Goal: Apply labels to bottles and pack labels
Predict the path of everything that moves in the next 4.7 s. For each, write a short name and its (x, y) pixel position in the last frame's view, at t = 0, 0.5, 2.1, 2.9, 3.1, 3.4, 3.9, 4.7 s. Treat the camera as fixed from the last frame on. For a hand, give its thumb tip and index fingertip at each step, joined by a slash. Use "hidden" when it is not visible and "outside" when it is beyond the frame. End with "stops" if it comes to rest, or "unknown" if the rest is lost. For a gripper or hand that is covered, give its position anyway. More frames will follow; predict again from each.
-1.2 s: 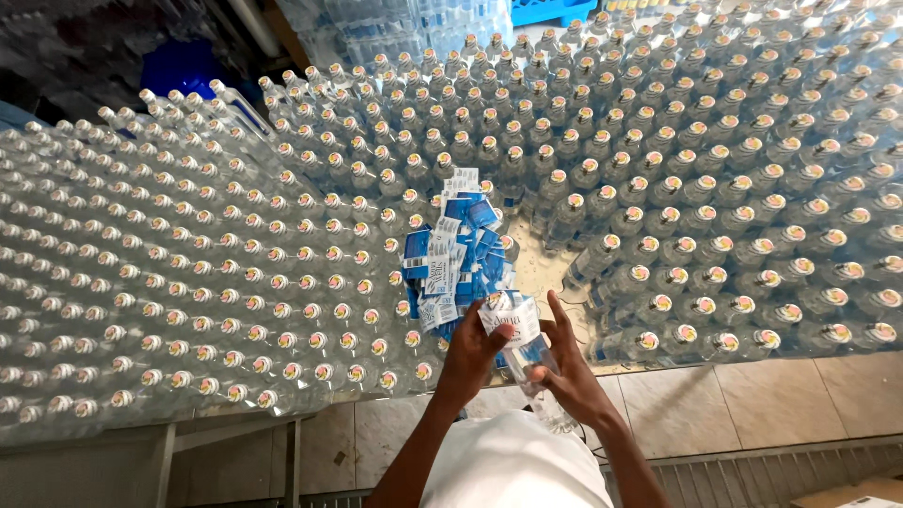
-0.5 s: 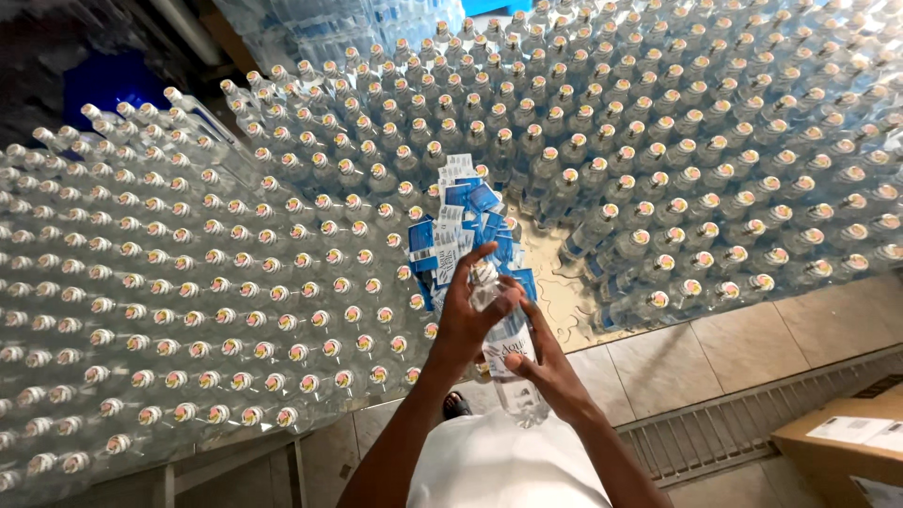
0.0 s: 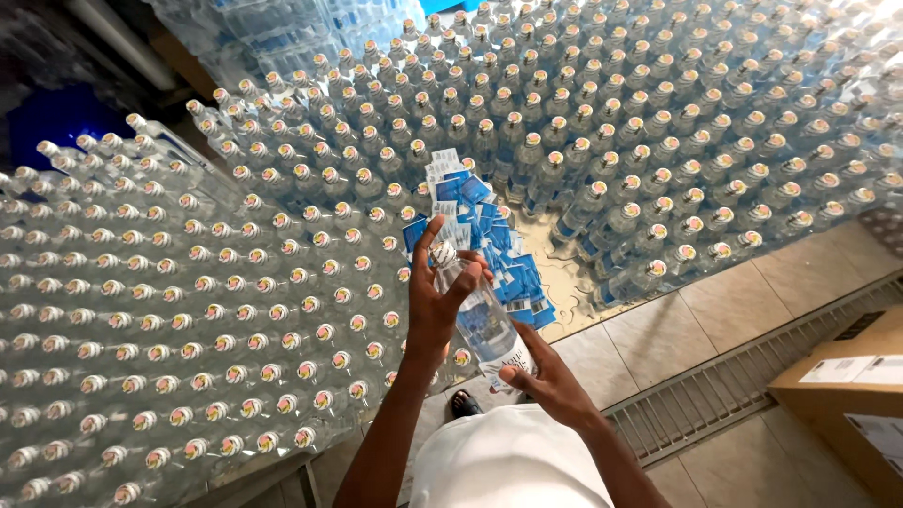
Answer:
clear capped bottle: (480, 317) (476, 329) hidden (609, 257) stops
left hand: (477, 268)/(442, 220) (467, 282)/(434, 227) (544, 452)/(601, 442) (433, 242)/(407, 233) (435, 243)/(415, 232) (485, 254)/(455, 241) (497, 269)/(481, 246) (471, 187)/(431, 184)
right hand: (503, 368)/(497, 322) (491, 379)/(495, 334) (600, 254)/(602, 237) (508, 289)/(532, 241) (504, 287)/(527, 236) (503, 281)/(524, 233) (497, 244)/(519, 226) (494, 245)/(503, 222)

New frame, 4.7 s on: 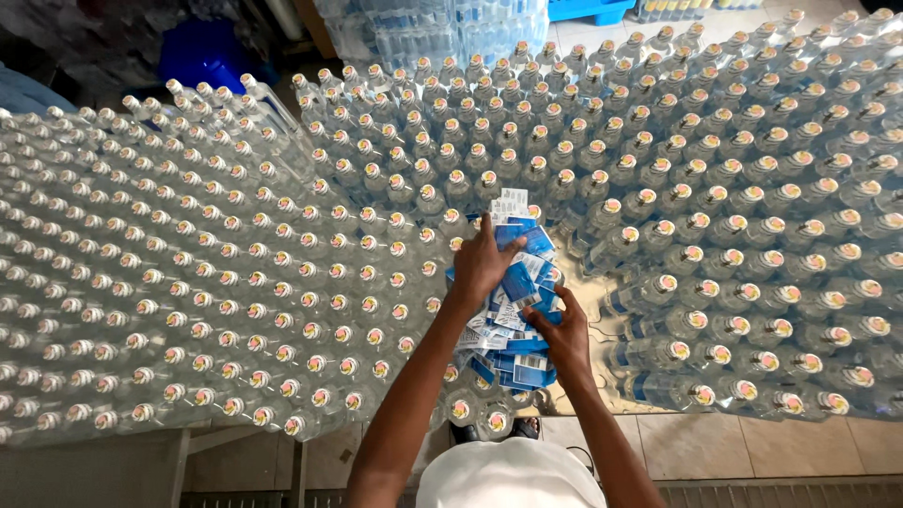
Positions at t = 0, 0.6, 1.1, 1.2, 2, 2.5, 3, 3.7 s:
pile of blue and white labels: (511, 294) (509, 280) (365, 295) (319, 304) (249, 320) (260, 331) (259, 322) (259, 322)
loose blue label: hidden hidden hidden (464, 284) (464, 284) (470, 280) (481, 264) (355, 310)
loose blue label: hidden hidden hidden hidden (446, 302) (446, 302) (458, 324) (476, 356)
left hand: (525, 237)/(488, 218) (504, 228)/(477, 206) (349, 236)/(328, 215) (300, 243)/(283, 223) (263, 265)/(254, 252) (295, 273)/(290, 252) (453, 302)/(465, 294) (346, 305)/(344, 295)
right hand: (526, 307)/(546, 284) (527, 297)/(554, 268) (386, 308)/(419, 268) (338, 316)/(373, 274) (264, 330)/(293, 287) (436, 305)/(432, 285) (484, 280)/(481, 262) (498, 372)/(494, 368)

